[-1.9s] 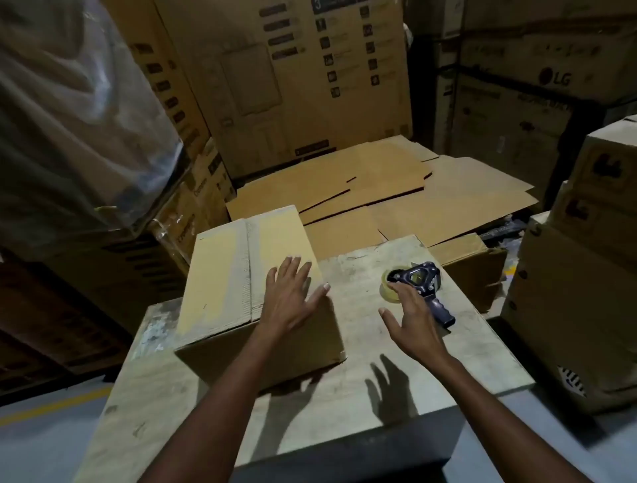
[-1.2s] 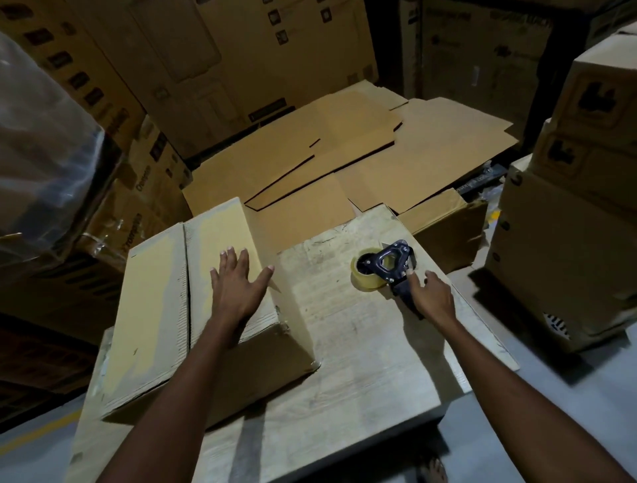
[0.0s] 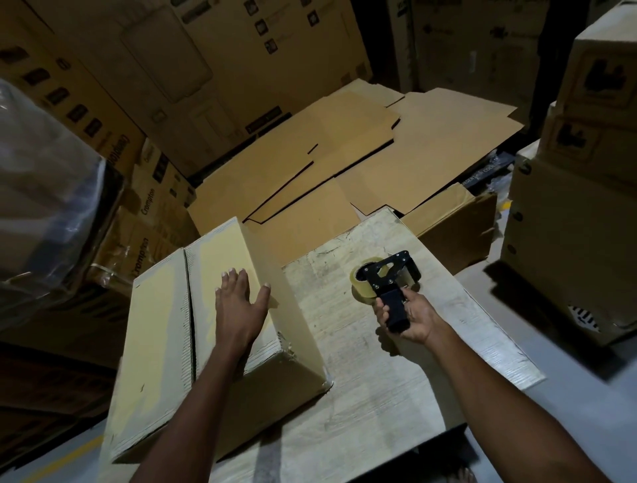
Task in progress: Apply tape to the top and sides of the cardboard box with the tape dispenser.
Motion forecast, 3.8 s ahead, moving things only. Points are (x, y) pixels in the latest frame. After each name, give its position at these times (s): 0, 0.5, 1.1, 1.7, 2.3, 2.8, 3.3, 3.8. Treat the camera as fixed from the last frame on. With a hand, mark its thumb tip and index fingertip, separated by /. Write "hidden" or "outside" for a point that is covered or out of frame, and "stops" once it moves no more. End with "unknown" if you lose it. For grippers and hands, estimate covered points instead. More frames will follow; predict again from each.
handheld tape dispenser with clear tape roll: (386, 282) (349, 293) (265, 272) (226, 284) (211, 298) (210, 280) (218, 277) (235, 276)
left hand: (265, 283)/(240, 269) (255, 288)/(242, 271) (188, 292)/(190, 274) (144, 274)/(144, 246) (146, 303)/(146, 284) (148, 332)/(152, 309) (154, 319)/(143, 287) (182, 328)/(198, 309)
right hand: (393, 289)/(374, 301) (359, 300)/(355, 320) (266, 292)/(297, 306) (259, 314)/(253, 287) (215, 335)/(250, 331) (207, 273)/(215, 316) (216, 267)/(225, 311) (226, 266)/(257, 306)

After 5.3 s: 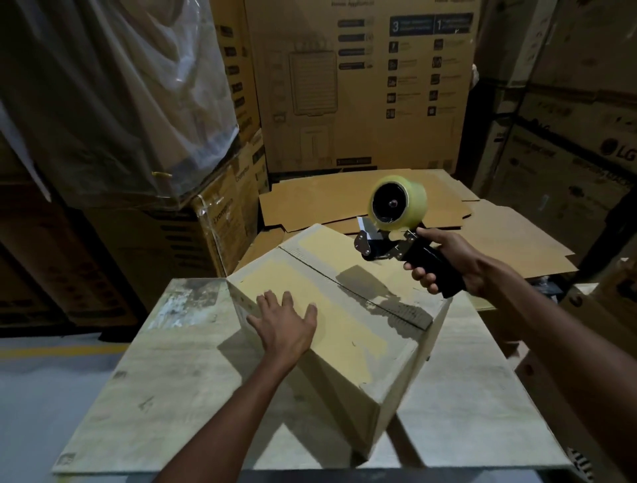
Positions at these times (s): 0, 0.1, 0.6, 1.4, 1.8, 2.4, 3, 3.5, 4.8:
handheld tape dispenser with clear tape roll: (403, 235) (399, 231) (367, 233) (350, 208) (340, 205) (332, 189) (332, 184) (329, 207) (310, 242)
left hand: (311, 305)/(285, 293) (313, 305)/(287, 299) (289, 272)/(275, 258) (299, 250)/(302, 232) (309, 250)/(302, 230) (289, 220)/(298, 233) (305, 224)/(309, 234) (286, 241)/(297, 239) (283, 241)/(275, 249)
right hand: (415, 232)/(408, 270) (411, 230)/(402, 267) (380, 231)/(376, 263) (361, 207)/(353, 235) (352, 204)/(343, 230) (345, 187)/(339, 219) (346, 183)/(342, 217) (339, 203)/(338, 237) (322, 244)/(322, 271)

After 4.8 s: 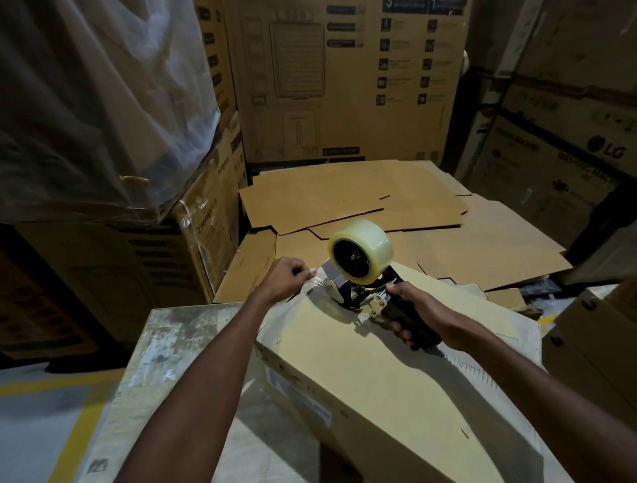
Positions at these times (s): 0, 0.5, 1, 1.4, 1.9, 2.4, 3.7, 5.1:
handheld tape dispenser with clear tape roll: (370, 282) (369, 282) (368, 284) (370, 288) (392, 299) (419, 311) (528, 359) (626, 405)
left hand: (314, 270)/(306, 282) (311, 269)/(310, 277) (308, 286)/(314, 269) (313, 301)/(318, 274) (315, 300)/(320, 278) (336, 308)/(341, 283) (405, 341)/(401, 313) (472, 391)/(461, 352)
right hand: (388, 285)/(395, 325) (386, 285)/(399, 323) (384, 286)/(387, 327) (385, 290)/(386, 329) (411, 295)/(421, 337) (439, 307)/(444, 353) (553, 361)/(550, 411) outside

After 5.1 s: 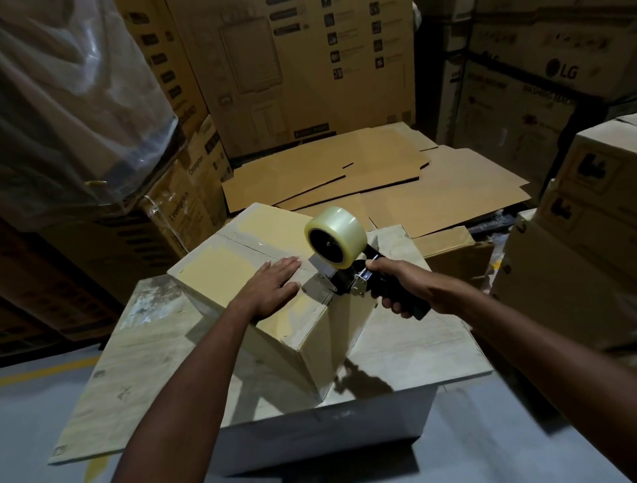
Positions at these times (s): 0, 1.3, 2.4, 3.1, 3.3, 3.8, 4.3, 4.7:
cardboard box with yellowish top: (279, 287) (279, 287) (279, 287) (266, 273) (251, 271) stops
handheld tape dispenser with clear tape roll: (353, 263) (354, 259) (349, 277) (401, 283) (407, 290) (403, 305) (403, 308) (397, 308)
left hand: (296, 281)/(300, 260) (306, 300)/(303, 257) (313, 300)/(297, 255) (267, 309)/(269, 257) (231, 316)/(238, 264) (221, 313)/(230, 265) (218, 313)/(224, 272) (228, 321)/(221, 286)
right hand: (369, 262)/(375, 296) (369, 256)/(366, 295) (369, 279)/(367, 319) (417, 285)/(389, 307) (421, 295)/(394, 308) (419, 309)/(390, 320) (421, 310)/(395, 331) (368, 304)/(368, 299)

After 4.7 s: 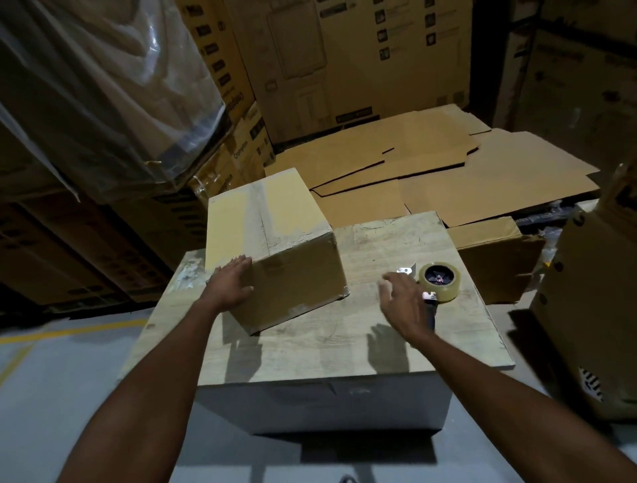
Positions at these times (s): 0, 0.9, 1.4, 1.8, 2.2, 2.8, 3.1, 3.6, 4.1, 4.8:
left hand: (252, 288)/(248, 257) (248, 249)/(256, 240) (268, 261)/(258, 248) (264, 274)/(258, 247) (252, 248)/(256, 231) (254, 225)/(262, 214) (253, 224)/(263, 215) (253, 223)/(262, 214) (257, 213)/(263, 203) (252, 208)/(259, 199)
right hand: (384, 284)/(385, 280) (273, 255)/(290, 241) (281, 268)/(288, 240) (290, 271)/(287, 241) (281, 248)/(272, 231) (269, 250)/(262, 236) (270, 241)/(266, 241) (272, 255)/(263, 248) (258, 233)/(255, 222) (259, 219)/(258, 215)

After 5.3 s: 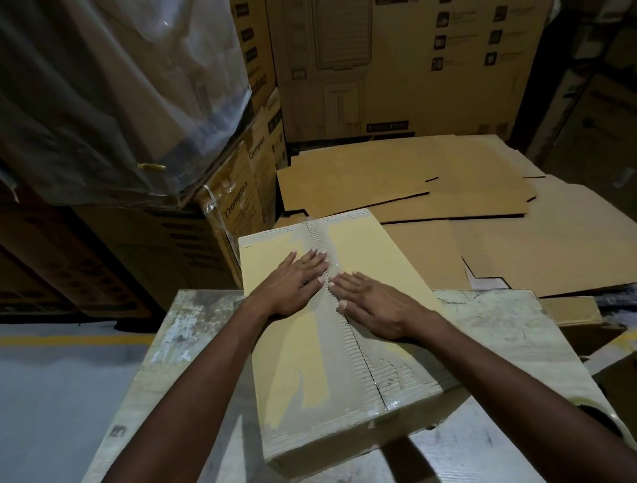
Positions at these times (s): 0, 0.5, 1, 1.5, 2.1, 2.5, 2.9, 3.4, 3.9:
left hand: (320, 275)/(327, 256) (311, 265)/(316, 247) (308, 252)/(309, 233) (314, 235)/(305, 214) (301, 221)/(305, 222) (301, 221)/(305, 222) (300, 221)/(304, 221) (307, 245)/(305, 225) (319, 260)/(319, 242)
right hand: (342, 299)/(331, 278) (339, 277)/(335, 257) (335, 266)/(334, 249) (334, 261)/(338, 239) (329, 241)/(326, 223) (326, 236)/(317, 224) (352, 277)/(334, 261) (329, 265)/(318, 249) (366, 313)/(344, 295)

